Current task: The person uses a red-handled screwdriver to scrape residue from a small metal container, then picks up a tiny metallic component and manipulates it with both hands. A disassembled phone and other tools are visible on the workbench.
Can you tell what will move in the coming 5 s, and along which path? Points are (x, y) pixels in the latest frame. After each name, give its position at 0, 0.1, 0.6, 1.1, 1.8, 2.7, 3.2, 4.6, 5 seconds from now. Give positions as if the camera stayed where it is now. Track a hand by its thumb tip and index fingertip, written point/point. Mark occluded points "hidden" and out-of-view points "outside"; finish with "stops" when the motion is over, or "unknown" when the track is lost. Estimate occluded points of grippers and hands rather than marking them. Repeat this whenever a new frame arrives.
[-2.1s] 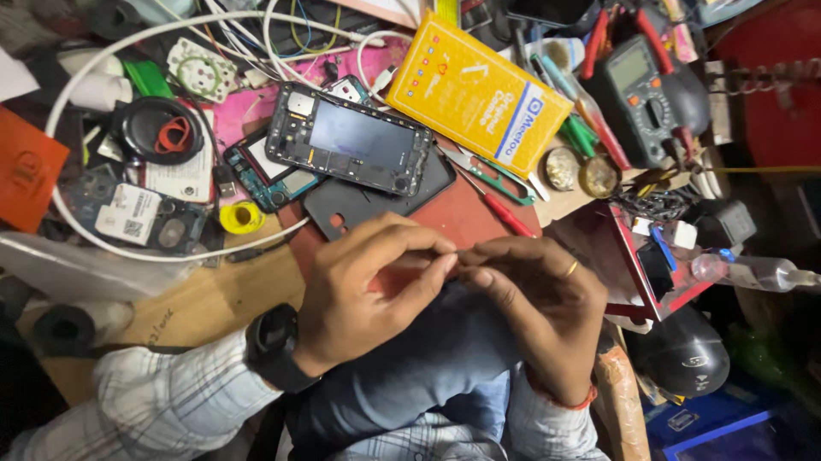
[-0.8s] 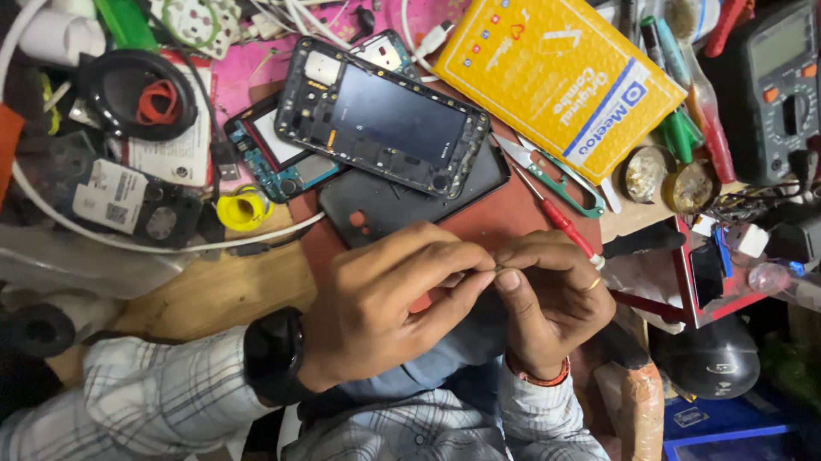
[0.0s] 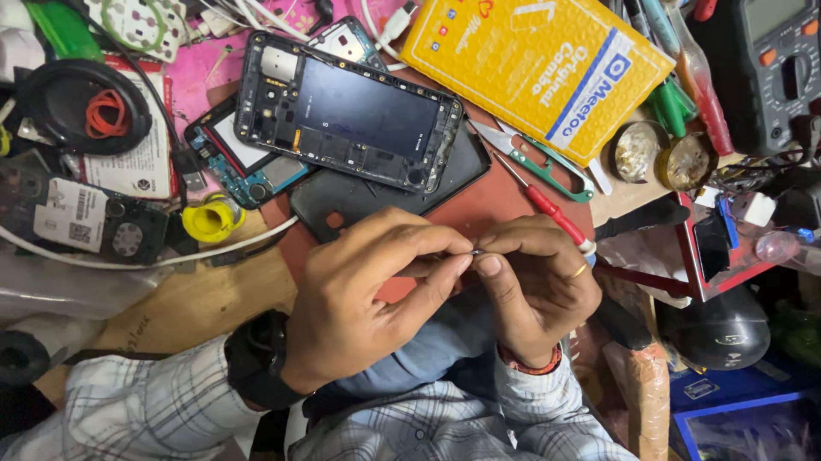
tiny metallic component: (477, 252) (477, 252) (476, 254) (476, 255) (480, 267) hidden hidden (450, 341) (451, 345)
left hand: (461, 261)/(458, 242) (461, 261)/(458, 242) (460, 264)/(458, 244) (458, 267)/(456, 248) (474, 293)/(475, 271) (423, 435)/(464, 414) (470, 426)/(496, 408) (433, 339)/(423, 336) (434, 346)/(422, 343)
right hand: (486, 251)/(498, 241) (485, 251)/(498, 242) (485, 250)/(498, 241) (485, 253)/(498, 243) (497, 263)/(504, 255) (518, 265)/(514, 247) (547, 241)/(566, 228) (538, 326)/(526, 270) (542, 302)/(538, 256)

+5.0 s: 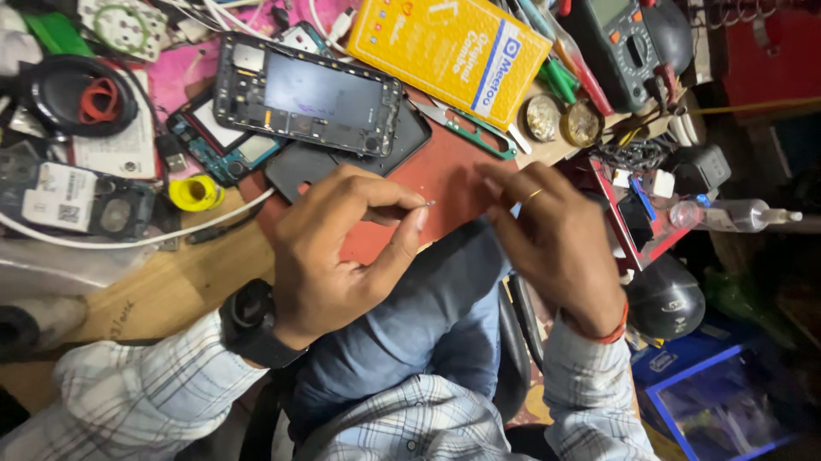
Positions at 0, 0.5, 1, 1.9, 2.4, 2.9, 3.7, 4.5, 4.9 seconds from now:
tiny metallic component: (430, 204) (426, 191) (436, 181) (434, 195) (438, 190) (432, 190) (428, 156) stops
yellow Meetoo box: (449, 46) (431, 45) (448, 31) stops
left hand: (417, 212)/(408, 202) (414, 200)/(406, 188) (422, 188)/(416, 174) (421, 201)/(419, 186) (425, 195)/(422, 181) (420, 195)/(416, 182) (417, 158)/(408, 140) stops
right hand: (497, 204)/(486, 160) (499, 63)/(515, 51) (447, 194)/(459, 177) unknown

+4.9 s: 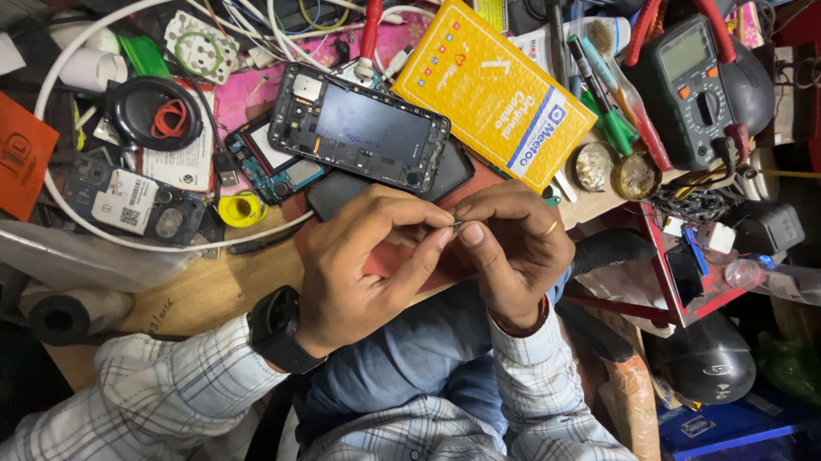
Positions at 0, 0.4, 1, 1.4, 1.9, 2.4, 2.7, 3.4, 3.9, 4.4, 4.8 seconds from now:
right hand: (469, 222)/(475, 213) (471, 227)/(477, 221) (472, 228)/(479, 224) (469, 227)/(479, 222) (467, 225)/(476, 218) (468, 225)/(480, 215) (466, 226)/(478, 216) (468, 230)/(492, 219) stops

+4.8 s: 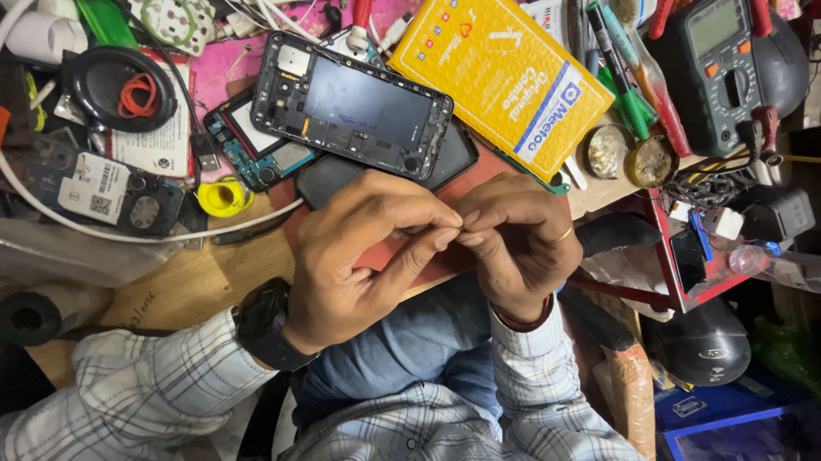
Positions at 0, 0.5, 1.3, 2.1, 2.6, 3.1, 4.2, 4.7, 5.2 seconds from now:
tiny metallic component: (462, 229) (456, 231) (444, 245) (451, 239) (448, 242) (455, 249) (469, 266) stops
green-handled thread snips: (518, 165) (518, 165) (518, 165) (569, 247) (548, 256) (512, 225) (532, 264) (531, 273) (510, 271)
left hand: (448, 231)/(446, 213) (443, 235)/(438, 216) (425, 248)/(426, 233) (430, 245)/(430, 232) (429, 246)/(435, 231) (437, 261)/(442, 242) (451, 275)/(459, 256) (453, 273)/(458, 255) (445, 267)/(455, 251)
right hand: (463, 229)/(487, 215) (462, 228)/(482, 220) (579, 204)/(594, 200) (602, 300)/(608, 294) (542, 317)/(545, 237) (503, 254)/(499, 217) (474, 270)/(490, 262) (474, 270)/(487, 265) (507, 289)/(506, 256)

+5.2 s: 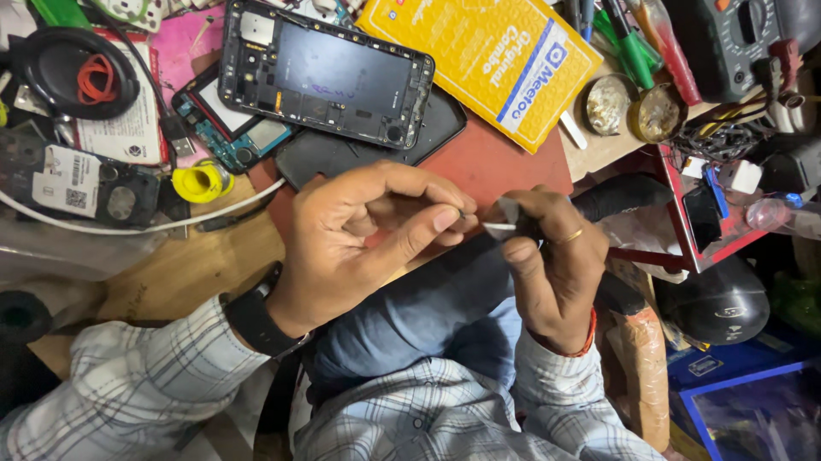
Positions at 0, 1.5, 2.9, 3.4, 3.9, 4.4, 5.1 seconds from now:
tiny metallic component: (463, 213) (449, 205) (451, 199) stops
green-handled thread snips: (511, 223) (480, 217) (487, 215) (485, 213) stops
left hand: (440, 219)/(450, 202) (429, 207)/(435, 188) (434, 202)/(438, 191) stops
right hand: (506, 237)/(506, 207) (471, 227)/(476, 209) (471, 226)/(488, 203) (470, 221)/(485, 202) (472, 217)/(484, 204) (470, 219)/(484, 202) (476, 213)/(485, 201)

